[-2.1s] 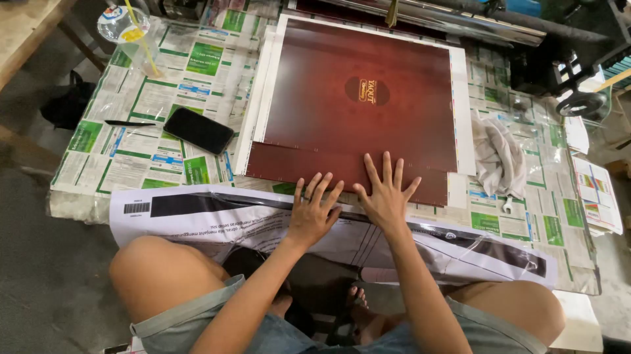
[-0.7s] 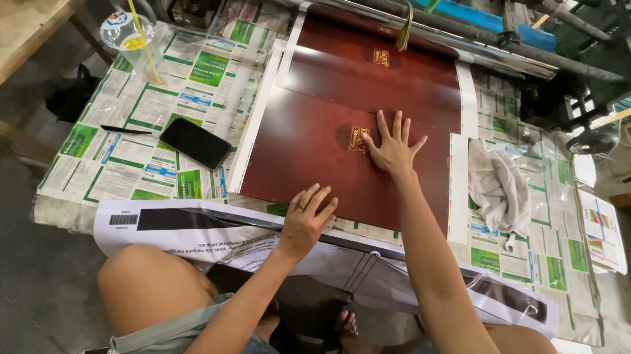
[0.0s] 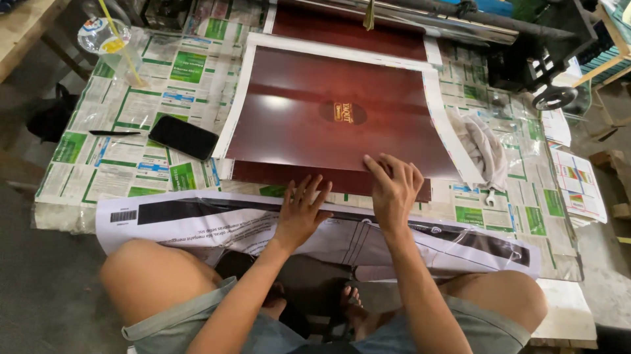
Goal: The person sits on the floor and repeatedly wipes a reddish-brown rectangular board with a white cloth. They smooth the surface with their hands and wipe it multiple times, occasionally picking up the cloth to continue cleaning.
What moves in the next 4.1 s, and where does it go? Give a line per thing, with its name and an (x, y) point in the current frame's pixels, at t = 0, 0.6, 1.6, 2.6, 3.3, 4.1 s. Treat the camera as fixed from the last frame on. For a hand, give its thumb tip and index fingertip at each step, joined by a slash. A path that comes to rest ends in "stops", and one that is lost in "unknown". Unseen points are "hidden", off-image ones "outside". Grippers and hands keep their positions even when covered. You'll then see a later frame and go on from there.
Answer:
red printed sheet with gold logo: (341, 113) (340, 79) (346, 52) (346, 33) hidden hidden
red printed sheet with gold logo: (330, 180) (330, 180) (330, 180) (335, 112) (341, 65) (340, 52)
left hand: (332, 214)/(328, 183) (332, 216)/(328, 186) (322, 193)/(319, 176) (325, 210)/(327, 188) (326, 210)/(327, 188) (320, 196)/(317, 173)
right hand: (370, 178)/(362, 161) (343, 162)/(356, 135) (344, 130)/(360, 103) (341, 203)/(349, 176) (343, 147)/(357, 121) (342, 133)/(355, 106)

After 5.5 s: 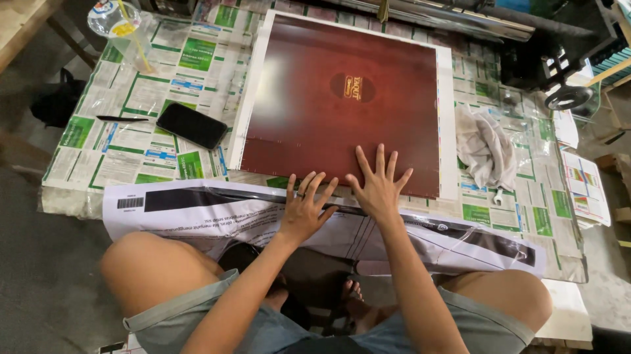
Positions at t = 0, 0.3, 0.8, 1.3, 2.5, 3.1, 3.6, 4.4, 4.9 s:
red printed sheet with gold logo: (351, 88) (356, 62) (354, 49) (356, 40) hidden hidden hidden hidden hidden
red printed sheet with gold logo: (335, 167) (335, 167) (335, 167) (335, 167) (356, 67) (354, 52) (352, 34) (354, 23) hidden
red printed sheet with gold logo: hidden hidden hidden hidden (335, 136) (335, 136) (335, 136) (340, 97) (339, 88)
left hand: (337, 208)/(335, 180) (337, 208)/(335, 181) (328, 189)/(330, 167) (323, 190)/(323, 175) (327, 199)/(326, 172) (319, 181)/(320, 167) (315, 178)/(318, 165) (332, 197)/(330, 175) (328, 194)/(330, 175)
right hand: (347, 177)/(360, 149) (357, 142)/(367, 117) (356, 127)/(366, 102) (356, 122)/(368, 97) (345, 152)/(359, 124) (347, 135)/(362, 107) (348, 113)/(363, 87) (364, 163)/(361, 149) (341, 181)/(355, 154)

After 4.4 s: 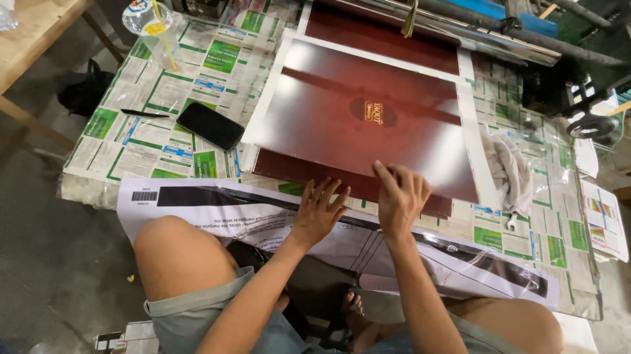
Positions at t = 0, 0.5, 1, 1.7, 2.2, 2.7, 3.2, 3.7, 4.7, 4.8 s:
red printed sheet with gold logo: (371, 113) (369, 104) (377, 72) (381, 54) (387, 37) (387, 37) hidden hidden hidden hidden
red printed sheet with gold logo: (345, 181) (345, 181) (345, 181) (345, 181) (345, 181) (370, 122) (377, 103) (382, 70) (386, 41) (386, 41)
left hand: (346, 210)/(346, 187) (344, 206)/(347, 188) (342, 206)/(346, 187) (343, 201)/(345, 186) (340, 195)/(340, 174) (349, 213)/(349, 191) (346, 209)/(351, 190) (348, 210)/(351, 190) (337, 201)/(339, 182) (337, 200)/(339, 182)
right hand: (381, 178)/(379, 164) (357, 194)/(372, 168) (365, 154)/(381, 129) (367, 133)/(385, 108) (358, 190)/(373, 157) (388, 184)/(386, 168) (360, 193)/(375, 166) (367, 153)/(382, 126) (363, 154)/(383, 124) (354, 185)/(374, 150)

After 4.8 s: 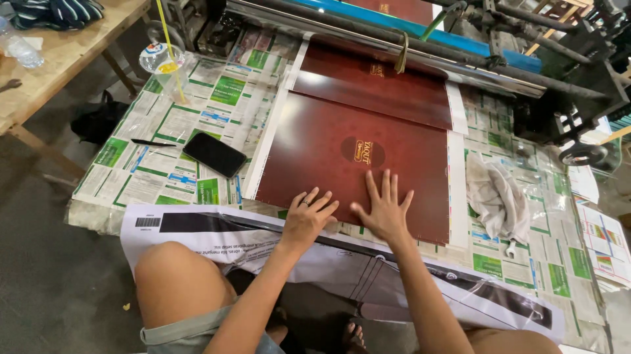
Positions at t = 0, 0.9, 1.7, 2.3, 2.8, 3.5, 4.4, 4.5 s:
red printed sheet with gold logo: (360, 153) (366, 145) (373, 106) (380, 91) (386, 77) (386, 77) hidden hidden
red printed sheet with gold logo: hidden hidden (368, 181) (368, 181) (368, 181) (371, 165) (385, 132) (386, 117)
left hand: (334, 220)/(336, 202) (344, 240)/(345, 217) (344, 237)/(346, 215) (342, 240)/(346, 217) (332, 227)/(339, 205) (331, 220)/(334, 207) (338, 245)/(341, 221) (339, 245)/(342, 221)
right hand: (351, 205)/(370, 172) (355, 232)/(368, 205) (366, 181)/(378, 157) (366, 156)/(381, 133) (353, 174)/(372, 147) (368, 226)/(359, 202) (357, 209)/(371, 184) (361, 193)/(375, 168)

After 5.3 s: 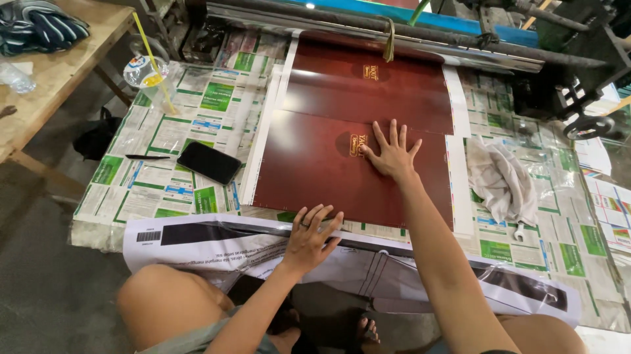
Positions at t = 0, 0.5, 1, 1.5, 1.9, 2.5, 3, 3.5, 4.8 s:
red printed sheet with gold logo: (352, 164) (352, 164) (359, 158) (352, 163) (364, 147) (366, 104) (369, 87) outside outside
red printed sheet with gold logo: hidden hidden hidden hidden hidden (350, 185) (350, 185) (350, 185) (355, 158)
left hand: (338, 239)/(341, 213) (321, 220)/(321, 196) (318, 223)/(321, 201) (315, 223)/(317, 204) (335, 253)/(339, 220) (332, 248)/(336, 220) (332, 247)/(338, 219) (338, 254)/(337, 219) (317, 227)/(323, 208)
right hand: (361, 150)/(375, 123) (353, 224)/(357, 193) (361, 226)/(361, 193) (365, 227)/(359, 196) (375, 220)/(376, 202) (354, 183)/(370, 154) (358, 164)/(374, 134) (355, 157)/(375, 129) (374, 230)/(358, 204)

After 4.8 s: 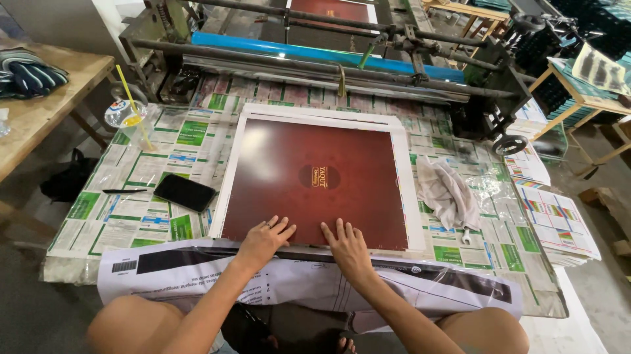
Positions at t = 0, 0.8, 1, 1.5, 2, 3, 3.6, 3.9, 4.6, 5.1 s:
red printed sheet with gold logo: (317, 177) (320, 164) (323, 154) (330, 122) (330, 108) hidden hidden hidden hidden hidden
red printed sheet with gold logo: hidden hidden (304, 204) (304, 204) (304, 204) (328, 182) (345, 187) (309, 192) (266, 177) (298, 129)
left hand: (288, 244)/(293, 226) (303, 269)/(301, 240) (301, 268)/(300, 239) (305, 268)/(303, 239) (304, 263)/(301, 239) (354, 292)/(347, 219) (310, 284)/(315, 269) (285, 252)/(289, 235) (301, 272)/(296, 241) (301, 264)/(296, 241)
right hand: (342, 243)/(325, 220) (327, 245)/(329, 220) (319, 236)/(331, 205) (329, 191)/(339, 165) (324, 179)/(338, 155) (321, 240)/(313, 218) (337, 241)/(327, 218) (333, 236)/(320, 221) (322, 251)/(323, 224) (319, 204)/(328, 177)

